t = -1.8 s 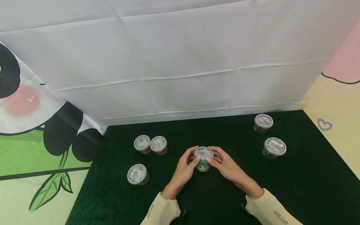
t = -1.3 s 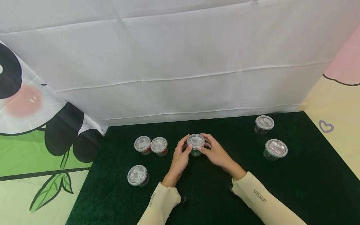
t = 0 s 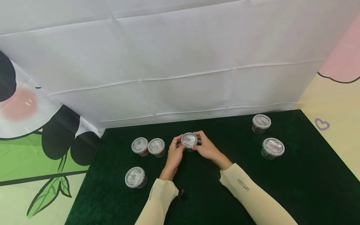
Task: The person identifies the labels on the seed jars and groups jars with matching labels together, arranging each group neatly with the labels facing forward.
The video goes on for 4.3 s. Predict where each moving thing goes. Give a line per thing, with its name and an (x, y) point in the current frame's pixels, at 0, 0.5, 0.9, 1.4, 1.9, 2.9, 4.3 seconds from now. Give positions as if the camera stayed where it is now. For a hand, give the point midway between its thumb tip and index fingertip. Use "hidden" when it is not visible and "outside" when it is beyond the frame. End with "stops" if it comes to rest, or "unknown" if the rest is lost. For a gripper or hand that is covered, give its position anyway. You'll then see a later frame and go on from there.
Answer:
left hand: (179, 139) (179, 139) (178, 139) (178, 139) (178, 139) (210, 144) (243, 150)
right hand: (188, 139) (188, 139) (188, 138) (187, 138) (192, 138) (220, 148) (268, 165)

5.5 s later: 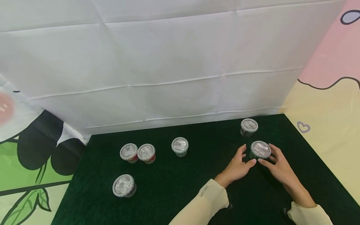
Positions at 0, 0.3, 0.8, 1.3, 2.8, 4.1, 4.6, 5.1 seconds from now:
seed jar with teal label: (260, 151) (260, 151) (256, 152) (244, 155) (211, 169) (201, 173) (201, 175) (198, 174)
left hand: (245, 151) (249, 152) (246, 153) (234, 155) (201, 159) (192, 164) (190, 164) (189, 165)
right hand: (259, 150) (259, 150) (254, 150) (243, 152) (209, 161) (199, 164) stops

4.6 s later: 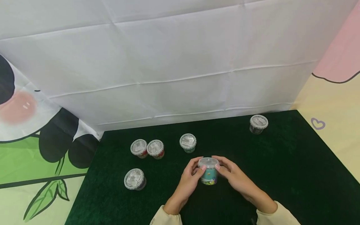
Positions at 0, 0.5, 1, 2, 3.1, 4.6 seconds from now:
seed jar with teal label: (209, 171) (205, 170) (207, 172) (207, 172) (209, 172) (212, 145)
left hand: (198, 160) (196, 161) (198, 163) (197, 162) (199, 161) (203, 143)
right hand: (209, 160) (206, 161) (206, 161) (206, 163) (208, 161) (208, 141)

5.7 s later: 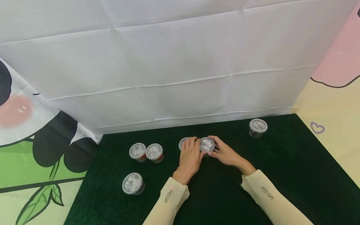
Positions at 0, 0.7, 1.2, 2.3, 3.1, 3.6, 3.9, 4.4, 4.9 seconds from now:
left hand: (198, 145) (200, 144) (211, 145) (231, 143) (236, 138) (240, 135) (243, 134) (246, 131) (245, 129)
right hand: (203, 143) (205, 142) (221, 140) (248, 140) (261, 133) (261, 130) (260, 129) (258, 126) (255, 125)

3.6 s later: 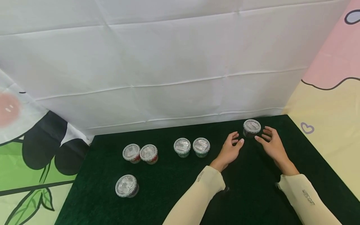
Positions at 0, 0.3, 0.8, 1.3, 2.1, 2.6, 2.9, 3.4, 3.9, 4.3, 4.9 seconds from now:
seed jar with purple label: (251, 128) (251, 128) (251, 128) (251, 128) (250, 129) (246, 136) (242, 141) (231, 150) (220, 158) (213, 165) (201, 169)
left hand: (235, 135) (238, 134) (240, 131) (239, 130) (240, 131) (235, 137) (231, 141) (220, 148) (211, 154) (204, 160) (192, 164)
right hand: (255, 130) (254, 129) (252, 127) (249, 126) (247, 127) (243, 133) (240, 137) (229, 145) (217, 153) (209, 159) (199, 162)

